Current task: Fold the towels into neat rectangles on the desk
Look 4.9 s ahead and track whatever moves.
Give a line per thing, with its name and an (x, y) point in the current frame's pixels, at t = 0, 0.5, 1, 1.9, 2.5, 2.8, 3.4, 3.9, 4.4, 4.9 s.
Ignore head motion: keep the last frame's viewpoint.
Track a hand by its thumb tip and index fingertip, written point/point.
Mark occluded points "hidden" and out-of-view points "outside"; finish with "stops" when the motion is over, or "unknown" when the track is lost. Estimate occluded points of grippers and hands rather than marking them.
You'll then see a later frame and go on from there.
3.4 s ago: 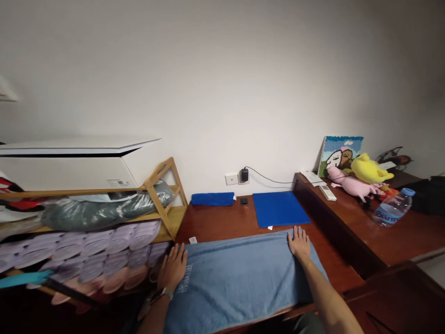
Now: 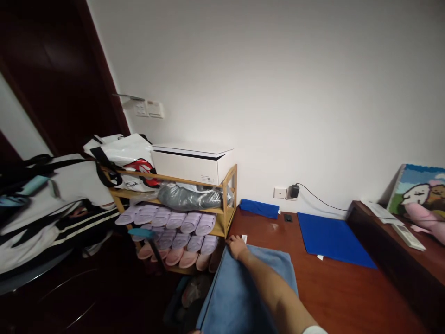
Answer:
grey-blue towel with white lettering: (247, 292) (243, 293) (258, 256) (281, 278) (272, 275) (272, 275) (269, 276) (272, 277) (270, 285) (268, 284)
right hand: (230, 247)/(225, 245) (237, 235)/(234, 234) (305, 224)/(302, 220) (321, 217)/(319, 217) (307, 323)/(302, 301) (303, 306)/(303, 288) (300, 293)/(303, 276) (293, 291)/(297, 276) (296, 298)/(298, 278) (296, 294)/(297, 276)

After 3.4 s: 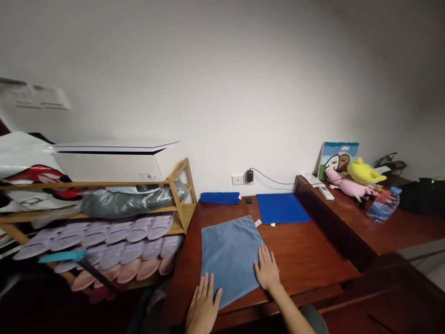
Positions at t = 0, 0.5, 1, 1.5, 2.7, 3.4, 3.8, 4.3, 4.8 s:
left hand: (219, 291)/(217, 274) (233, 264)/(237, 249) (241, 283)/(245, 265) (227, 273)/(226, 258) (217, 284)/(214, 265) (221, 239)/(221, 230) (215, 242)/(215, 232) (240, 237)/(241, 228) (215, 240)/(214, 231)
right hand: (256, 261)/(259, 247) (250, 261)/(255, 248) (252, 265)/(254, 250) (252, 262)/(254, 248) (256, 237)/(258, 228) (256, 237)/(258, 227) (253, 233)/(256, 224) stops

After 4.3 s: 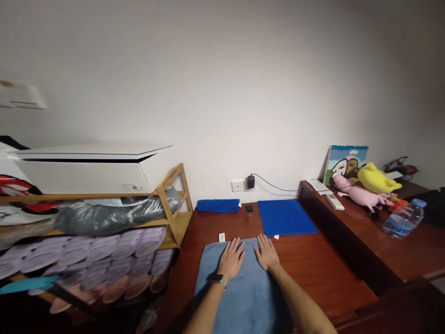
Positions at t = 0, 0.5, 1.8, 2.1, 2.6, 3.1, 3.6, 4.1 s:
left hand: (240, 253)/(242, 241) (212, 256)/(212, 244) (245, 288)/(245, 271) (206, 294)/(206, 276) (242, 312)/(244, 287) (240, 307)/(241, 282) (210, 314)/(211, 289) (208, 316)/(208, 292)
right hand: (255, 247)/(258, 236) (255, 246)/(256, 235) (253, 283)/(251, 266) (258, 281)/(258, 265) (259, 301)/(258, 281) (262, 300)/(263, 279) (260, 298)/(260, 279) (256, 279)/(257, 264)

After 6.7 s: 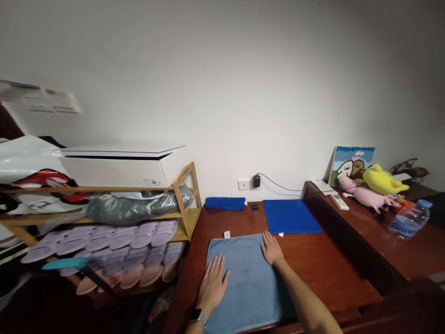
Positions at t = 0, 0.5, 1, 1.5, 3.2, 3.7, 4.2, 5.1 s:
grey-blue towel with white lettering: (244, 277) (244, 277) (244, 277) (244, 277) (244, 277) (245, 282) (253, 279) (254, 278)
left hand: (227, 271)/(226, 256) (223, 247)/(223, 237) (226, 245)/(226, 235) (222, 246)/(220, 236) (207, 325)/(214, 298) unknown
right hand: (261, 242)/(262, 232) (262, 243)/(263, 233) (262, 243)/(263, 233) (263, 242)/(263, 232) (286, 301)/(281, 283) (298, 322)/(287, 316) (323, 297)/(311, 285) (291, 230)/(284, 226)

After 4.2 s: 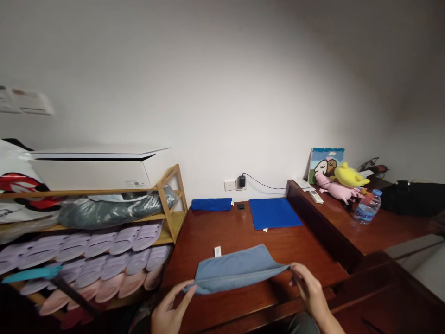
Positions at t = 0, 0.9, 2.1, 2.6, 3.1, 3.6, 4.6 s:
right hand: (297, 278)/(287, 268) (272, 224)/(266, 222) (251, 244)/(253, 234) (252, 245)/(253, 235) (250, 244)/(251, 234) (250, 243)/(251, 234) (253, 265)/(254, 251)

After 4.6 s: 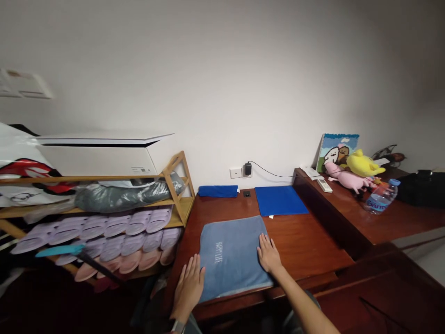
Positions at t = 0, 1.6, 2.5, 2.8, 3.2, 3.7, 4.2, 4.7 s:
grey-blue towel with white lettering: (235, 255) (237, 251) (279, 271) (283, 216) (284, 177) (279, 197) stops
left hand: (201, 270)/(200, 253) (197, 280)/(204, 274) (234, 234)/(230, 239) (256, 184)/(252, 187) (261, 175)/(261, 175) (264, 213)/(267, 214) (239, 226)/(243, 222) (207, 234)/(207, 229)
right hand: (259, 249)/(259, 237) (284, 264)/(279, 262) (333, 239)/(327, 240) (317, 187)/(314, 187) (313, 175)/(311, 174) (304, 212)/(302, 210) (305, 215)/(302, 211) (234, 204)/(231, 199)

